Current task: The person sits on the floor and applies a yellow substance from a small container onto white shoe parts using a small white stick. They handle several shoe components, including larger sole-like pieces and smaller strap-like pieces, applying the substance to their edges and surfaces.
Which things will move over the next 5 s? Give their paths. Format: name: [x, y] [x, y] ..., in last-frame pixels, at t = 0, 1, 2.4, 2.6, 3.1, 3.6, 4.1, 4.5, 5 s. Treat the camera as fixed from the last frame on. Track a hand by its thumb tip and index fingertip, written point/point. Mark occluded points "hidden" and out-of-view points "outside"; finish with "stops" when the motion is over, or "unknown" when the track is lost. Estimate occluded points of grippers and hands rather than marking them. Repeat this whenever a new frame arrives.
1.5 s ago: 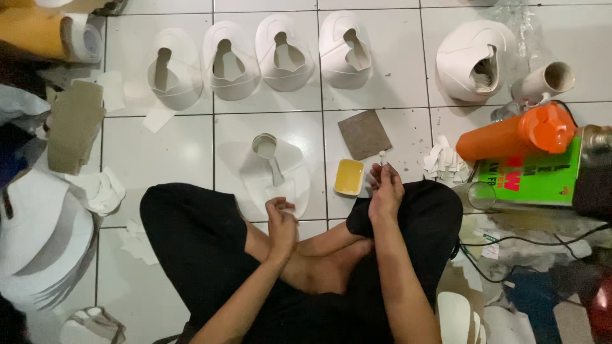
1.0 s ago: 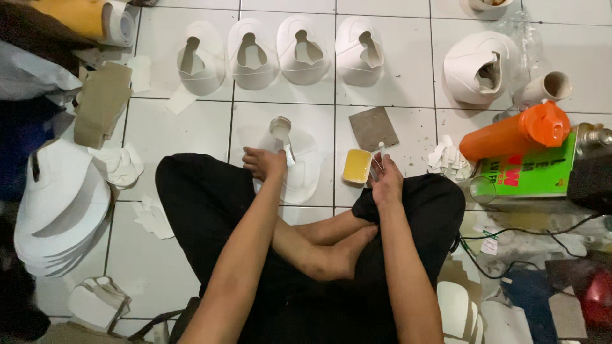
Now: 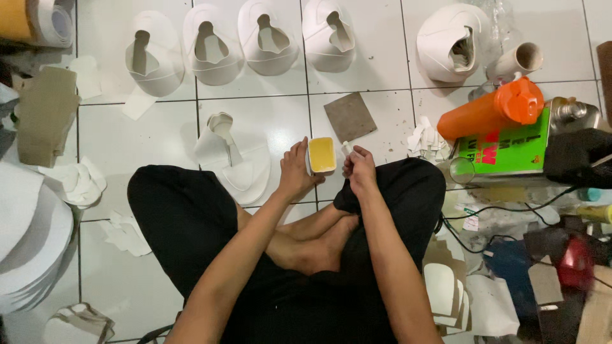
small white applicator stick: [347, 150] [341, 151] [355, 130] stops
white shoe upper: [233, 158] [233, 158] [233, 158] [233, 158] [233, 158] [250, 145] stops
bunch of small white strap pieces: [127, 234] [127, 234] [127, 234] [127, 234] [127, 234] [127, 234] [127, 234] [123, 223] [123, 216]
right hand: [352, 155]/[356, 150] [349, 152]/[347, 147] [359, 133]/[365, 127] [359, 133]/[365, 128] [364, 132]/[369, 129] [362, 135]/[369, 131] [365, 139]/[369, 133] [378, 139]/[385, 131] [249, 155]/[277, 131]

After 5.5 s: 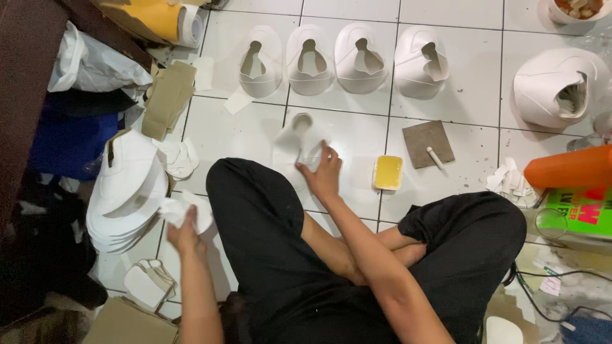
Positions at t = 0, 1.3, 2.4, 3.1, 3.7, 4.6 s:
small white applicator stick: [435, 158] [436, 157] [472, 147] [395, 170] [406, 180] [431, 163]
white shoe upper: [306, 148] [285, 151] [288, 148] [292, 147] [258, 146] [306, 212]
bunch of small white strap pieces: [185, 210] [350, 180] stops
left hand: [196, 209]/[177, 216] [318, 178]/[300, 164] [275, 148]/[259, 142] [295, 155]/[268, 152] [248, 134]/[240, 119] [294, 193]/[324, 190]
right hand: [297, 169]/[325, 147] [447, 173]/[454, 167] [477, 151]/[481, 154] [390, 178]/[391, 173] [403, 183]/[410, 189] [442, 174]/[436, 180]

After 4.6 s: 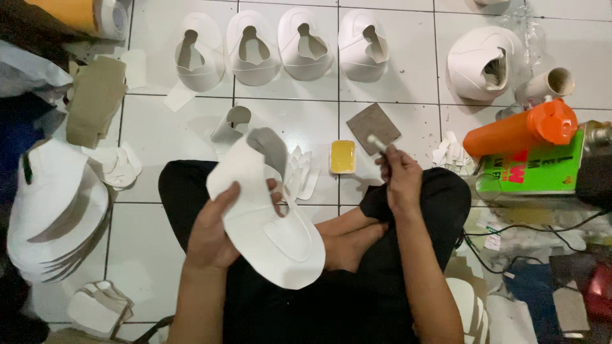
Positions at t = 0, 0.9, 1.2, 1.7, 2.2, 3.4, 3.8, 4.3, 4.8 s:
small white applicator stick: [380, 145] [394, 231] [389, 232] [394, 228] [400, 239] [391, 235] [394, 222] [387, 248] [368, 281]
white shoe upper: [263, 207] [315, 245] [316, 247] [320, 250] stops
left hand: [242, 190]/[275, 183] [319, 243]/[319, 215] [320, 245]/[326, 227] [324, 248]/[327, 226] [323, 249]/[328, 228] [323, 240]/[323, 215] [328, 247]/[331, 223] [321, 236]/[318, 208] [306, 202]/[314, 183]
right hand: [391, 154]/[386, 161] [394, 242]/[396, 229] [390, 241]/[390, 231] [393, 236]/[394, 226] [399, 250]/[396, 238] [388, 244]/[388, 233] [391, 229]/[395, 220] [381, 256]/[382, 245] [369, 296]/[361, 285]

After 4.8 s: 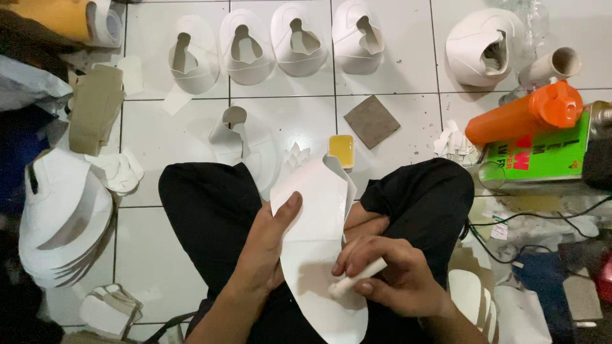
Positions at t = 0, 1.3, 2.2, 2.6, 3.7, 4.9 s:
small white applicator stick: [358, 277] [361, 250] [350, 288] [342, 270] [359, 235] [358, 269]
white shoe upper: [316, 246] [317, 253] [316, 233] [313, 215] [302, 219] [320, 193]
left hand: [295, 200]/[307, 181] [324, 240]/[328, 238] [297, 198]/[320, 201] [295, 246]/[310, 216] [282, 233]/[302, 199] [318, 223]/[323, 224]
right hand: [359, 293]/[352, 282] [351, 265]/[353, 254] [351, 301]/[341, 297] [341, 283]/[334, 277] [357, 244]/[351, 234] [358, 283]/[348, 273]

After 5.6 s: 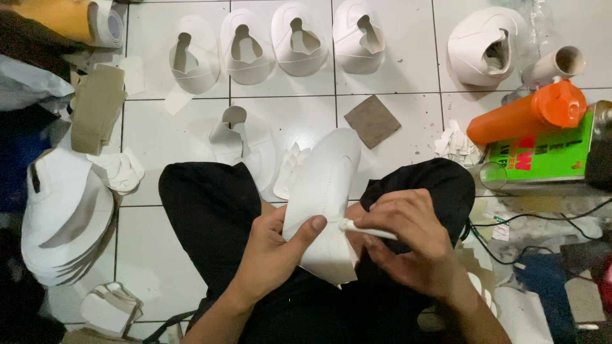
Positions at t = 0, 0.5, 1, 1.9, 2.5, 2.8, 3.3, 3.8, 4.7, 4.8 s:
small white applicator stick: [367, 230] [397, 232] [373, 233] [388, 233] [386, 247] [371, 235] [414, 230] [395, 220] [421, 223] [429, 231]
white shoe upper: [322, 205] [325, 215] [321, 210] [321, 201] [312, 195] [311, 193] [279, 170] [151, 87] outside [439, 20]
left hand: [321, 226]/[320, 233] [328, 249]/[326, 206] [331, 247]/[333, 226] [324, 243]/[312, 186] [311, 227]/[314, 202] [311, 223]/[310, 199] [275, 192]/[279, 161] [100, 82]/[127, 62] outside [415, 29]/[418, 35]
right hand: [364, 241]/[361, 229] [397, 243]/[391, 231] [368, 237]/[364, 234] [383, 238]/[376, 229] [378, 256]/[377, 250] [368, 247]/[364, 236] [412, 237]/[405, 230] [393, 226]/[388, 222] [421, 226]/[416, 223] [429, 234]/[425, 230]

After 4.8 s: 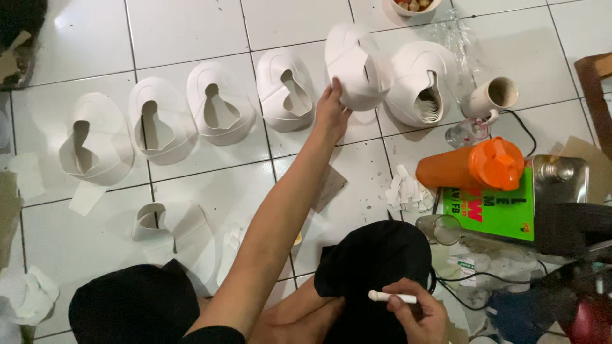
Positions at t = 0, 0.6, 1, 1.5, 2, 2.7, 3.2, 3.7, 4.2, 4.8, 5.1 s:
small white applicator stick: [393, 297] [372, 253] [282, 217] [286, 222] [300, 234] [317, 232] outside outside outside outside outside
white shoe upper: [358, 67] [340, 85] stops
white shoe upper: [174, 241] [174, 241] [164, 238] [184, 227] [79, 315] outside outside outside outside outside outside
left hand: [334, 83]/[341, 82] [271, 166]/[276, 172] [165, 252]/[131, 253] [178, 237]/[147, 242] [40, 318]/[62, 288] outside/[182, 329] outside outside outside outside outside
right hand: [394, 302]/[388, 296] [371, 258]/[368, 253] [280, 227]/[280, 220] [284, 233]/[285, 225] [292, 240]/[304, 242] [320, 230]/[320, 240] outside outside outside outside outside

